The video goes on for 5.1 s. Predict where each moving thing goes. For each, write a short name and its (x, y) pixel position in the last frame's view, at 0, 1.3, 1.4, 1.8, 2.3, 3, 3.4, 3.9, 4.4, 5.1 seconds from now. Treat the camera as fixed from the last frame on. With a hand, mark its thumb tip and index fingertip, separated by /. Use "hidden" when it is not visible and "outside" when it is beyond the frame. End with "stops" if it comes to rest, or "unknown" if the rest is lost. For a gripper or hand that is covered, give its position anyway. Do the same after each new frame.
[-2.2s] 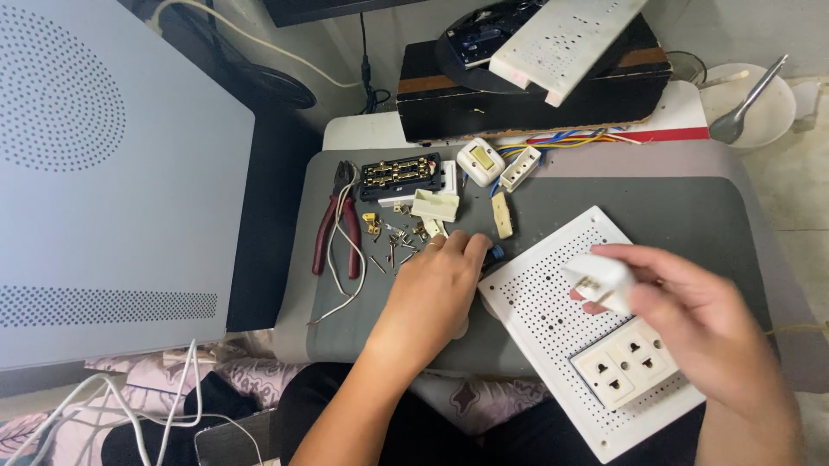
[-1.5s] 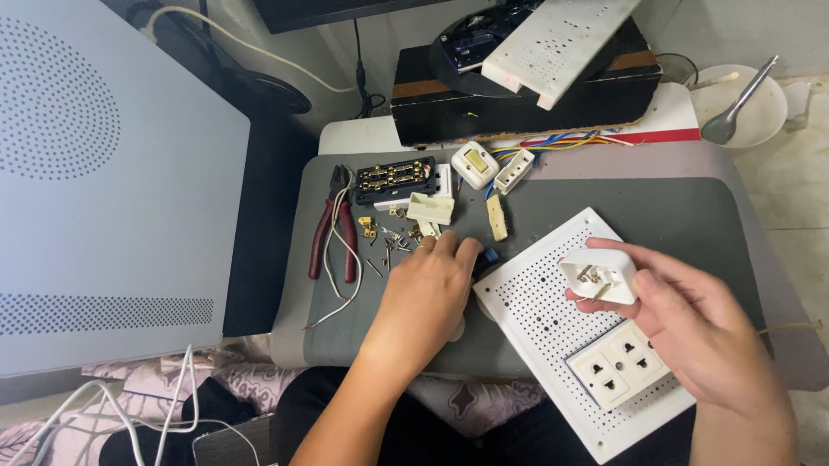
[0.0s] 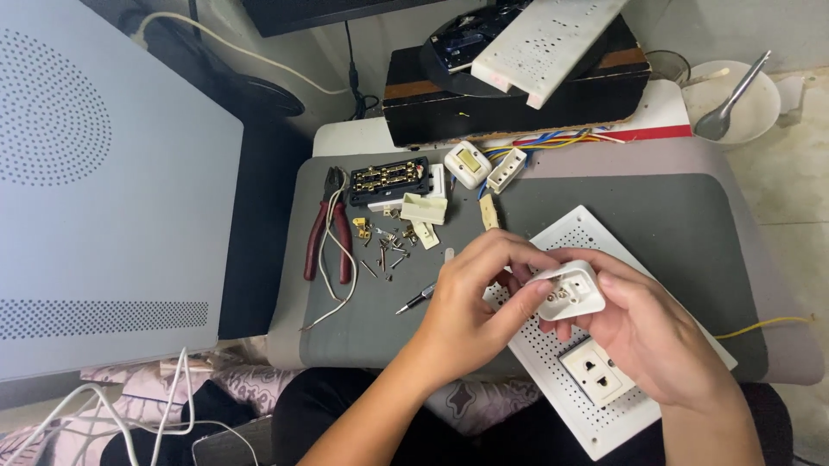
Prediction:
white plastic switch housing: (567, 290) (482, 223) (489, 226) (592, 247) (692, 217) (664, 273) (601, 301) (712, 319) (757, 382) (650, 321)
short yellow wire: (554, 141) (554, 141) (554, 141) (554, 141) (603, 138) (540, 252) (479, 243) (527, 251) (649, 340) (585, 291)
left hand: (548, 284)/(552, 269) (462, 217)/(467, 216) (469, 222)/(474, 221) (546, 229)/(553, 223) (548, 150)/(564, 158) (498, 218)/(495, 226) (428, 221)/(433, 229) (465, 228)/(463, 233) (593, 320)/(607, 306) (556, 301)/(563, 288)
right hand: (602, 274)/(552, 259) (578, 230)/(547, 208) (583, 239)/(555, 204) (587, 254)/(574, 215) (698, 208)/(672, 173) (681, 255)/(643, 242) (583, 307)/(573, 286) (640, 305)/(649, 305) (666, 364)/(671, 359) (596, 292)/(607, 294)

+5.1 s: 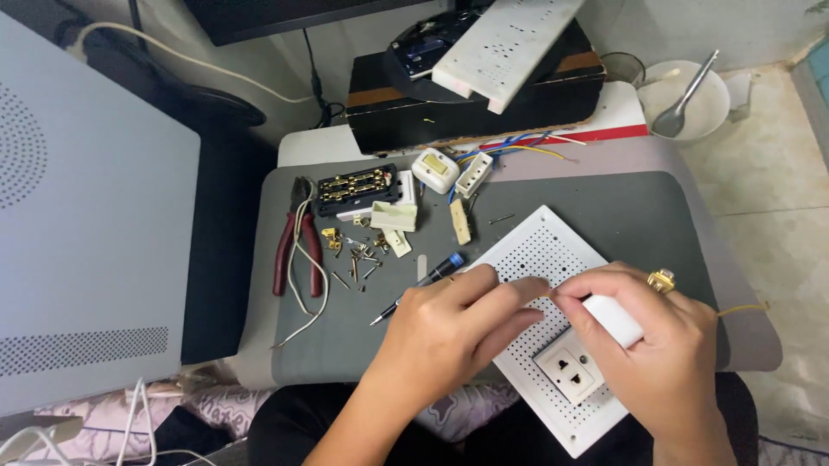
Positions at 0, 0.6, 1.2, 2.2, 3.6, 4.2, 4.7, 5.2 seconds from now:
white plastic switch housing: (613, 320) (611, 284) (585, 277) (573, 297) (570, 297) (563, 301) (558, 297) (572, 303)
short yellow wire: (549, 294) (509, 283) (502, 298) (507, 304) (354, 309) (355, 310) (356, 321) (365, 346)
left hand: (522, 305)/(529, 291) (507, 294)/(504, 285) (512, 299)/(509, 301) (510, 299)/(483, 305) (502, 313)/(509, 313) (522, 310)/(501, 318) (511, 309)/(497, 336) (528, 311)/(500, 340)
right hand: (561, 293)/(571, 295) (664, 258)/(611, 261) (627, 278)/(600, 271) (624, 293)/(581, 283) (618, 302)/(593, 292) (608, 304)/(584, 296) (589, 325)/(587, 300) (583, 356)/(610, 327)

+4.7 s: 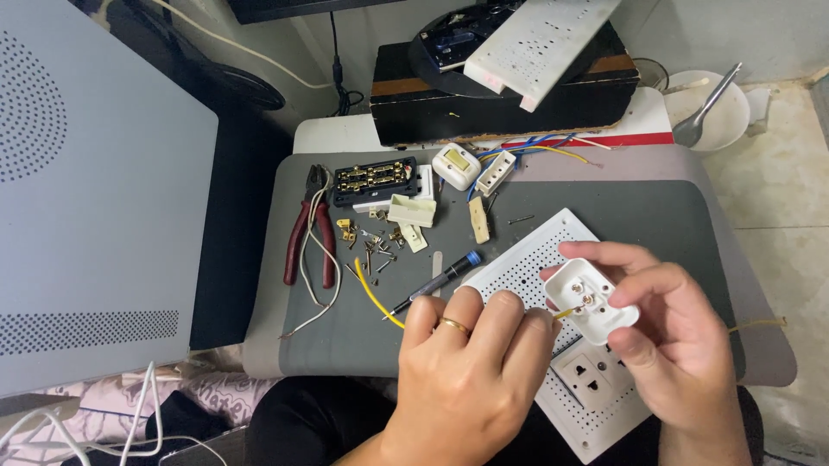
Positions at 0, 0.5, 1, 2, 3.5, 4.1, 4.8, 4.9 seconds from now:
white plastic switch housing: (589, 300) (602, 308) (593, 307) (588, 309) (619, 377) (632, 384) (611, 323) (605, 324)
short yellow wire: (389, 315) (396, 340) (398, 353) (532, 293) (491, 329) (495, 344) (369, 407) (364, 392)
left hand: (545, 311)/(527, 337) (561, 313)/(530, 342) (551, 313)/(548, 309) (545, 293)/(544, 296) (527, 338)/(529, 339) (532, 354)/(534, 353) (546, 325)/(530, 320) (547, 323)/(533, 319)
right hand: (622, 331)/(618, 306) (612, 362)/(641, 334) (582, 359)/(622, 340) (547, 362)/(614, 293) (613, 408)/(737, 415) (685, 438)/(753, 423) (599, 373)/(695, 312) (593, 376)/(686, 313)

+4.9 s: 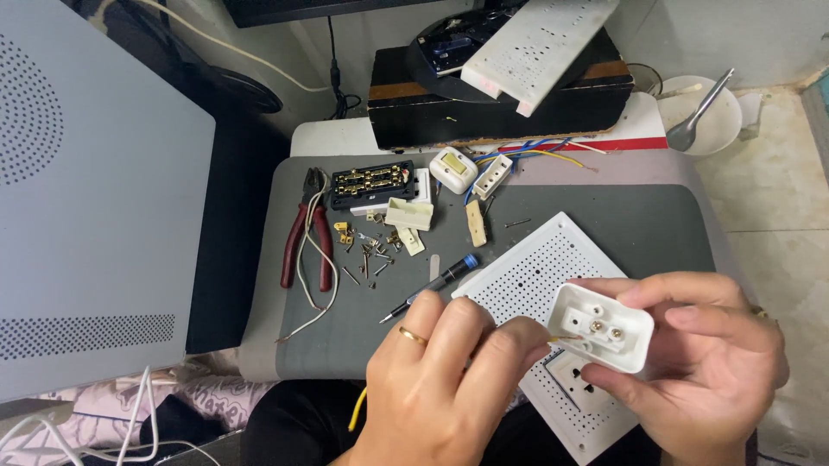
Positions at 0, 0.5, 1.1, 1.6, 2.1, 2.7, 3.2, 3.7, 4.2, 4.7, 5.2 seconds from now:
white plastic switch housing: (600, 328) (582, 326) (609, 354) hidden hidden (631, 377) (625, 373) (632, 379) (623, 377) (617, 377) (599, 411)
short yellow wire: (361, 396) (361, 388) (378, 355) (383, 340) (385, 324) (564, 366) (566, 369) (570, 366) (493, 332) (427, 302) (411, 311)
left hand: (543, 327)/(530, 323) (543, 325)/(523, 320) (541, 331)/(536, 330) (549, 342)/(536, 340) (552, 337)/(541, 344) (560, 357)/(554, 355) (560, 361)/(552, 359) (562, 359)/(551, 358) (557, 347)/(555, 351) (554, 344)/(531, 356) (554, 369)/(548, 370)
right hand: (588, 380)/(679, 317) (566, 371)/(641, 329) (597, 348)/(596, 333) (571, 353)/(571, 339) (581, 357)/(576, 346) (577, 376)/(586, 360) (573, 375)/(593, 355) (586, 365)/(591, 363) (588, 356)/(593, 361) (586, 352)/(592, 363) (596, 360)/(592, 374)

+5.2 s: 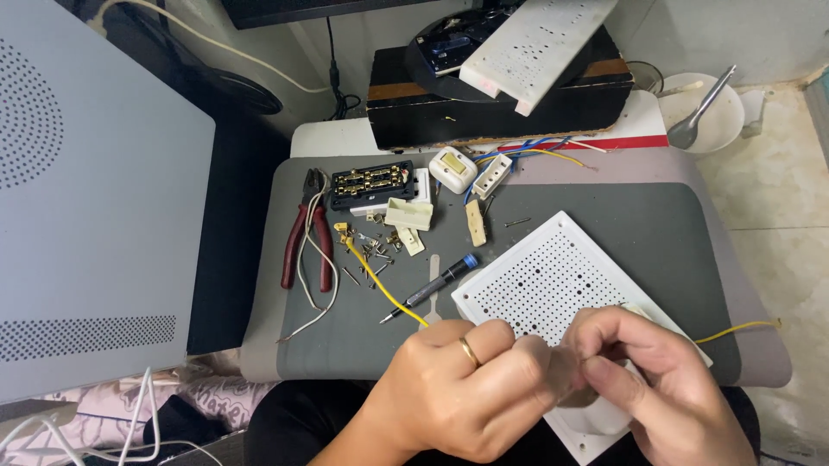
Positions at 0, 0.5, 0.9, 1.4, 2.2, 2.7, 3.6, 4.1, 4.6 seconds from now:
white plastic switch housing: (598, 412) (600, 378) (603, 397) (600, 378) (614, 350) (601, 389) (608, 372) (613, 369) (608, 353)
short yellow wire: (409, 312) (417, 306) (404, 312) (396, 344) (380, 349) (388, 347) (392, 342) (385, 337) (372, 338)
left hand: (553, 371)/(547, 371) (559, 343)/(549, 343) (555, 354)/(541, 350) (572, 348)/(554, 338) (544, 329)/(541, 324) (562, 364)/(562, 351) (560, 368)/(561, 360) (557, 343)/(533, 342) (524, 319)/(535, 310)
right hand: (596, 361)/(592, 374) (584, 352)/(587, 362) (592, 350)/(588, 359) (590, 351)/(589, 354) (590, 340)/(589, 311) (594, 368)/(588, 373) (598, 369)/(584, 359) (579, 351)/(581, 354) (613, 346)/(582, 294)

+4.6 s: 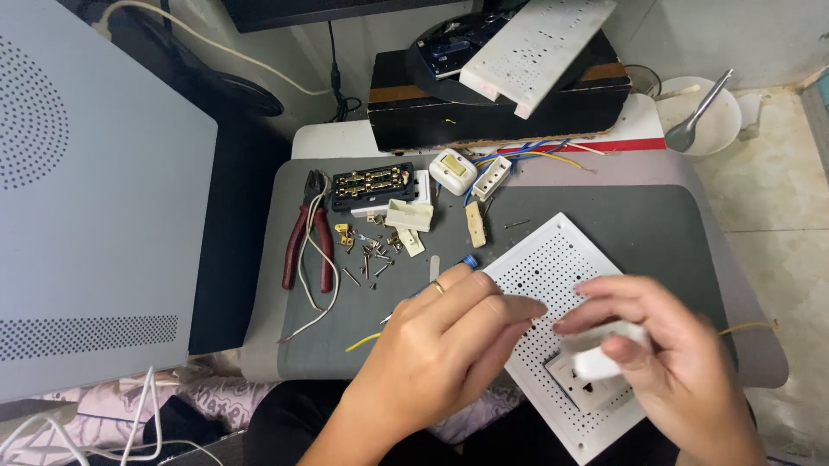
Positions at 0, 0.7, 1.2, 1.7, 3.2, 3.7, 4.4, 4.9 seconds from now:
white plastic switch housing: (606, 352) (629, 344) (619, 328) (624, 303) (584, 340) (582, 335) (567, 336) (559, 336)
short yellow wire: (373, 337) (358, 337) (360, 341) (365, 330) (361, 385) (365, 383) (366, 375) (367, 371)
left hand: (523, 319)/(534, 309) (504, 298)/(498, 292) (501, 300)/(501, 300) (509, 305)/(503, 306) (533, 332)/(527, 342) (548, 343)/(522, 334) (530, 325)/(499, 352) (496, 328)/(498, 348)
right hand: (610, 345)/(581, 294) (627, 283)/(600, 298) (648, 286)/(590, 271) (677, 314)/(634, 303) (602, 389)/(583, 341) (587, 385)/(584, 335) (553, 387)/(583, 337) (533, 382)/(565, 342)

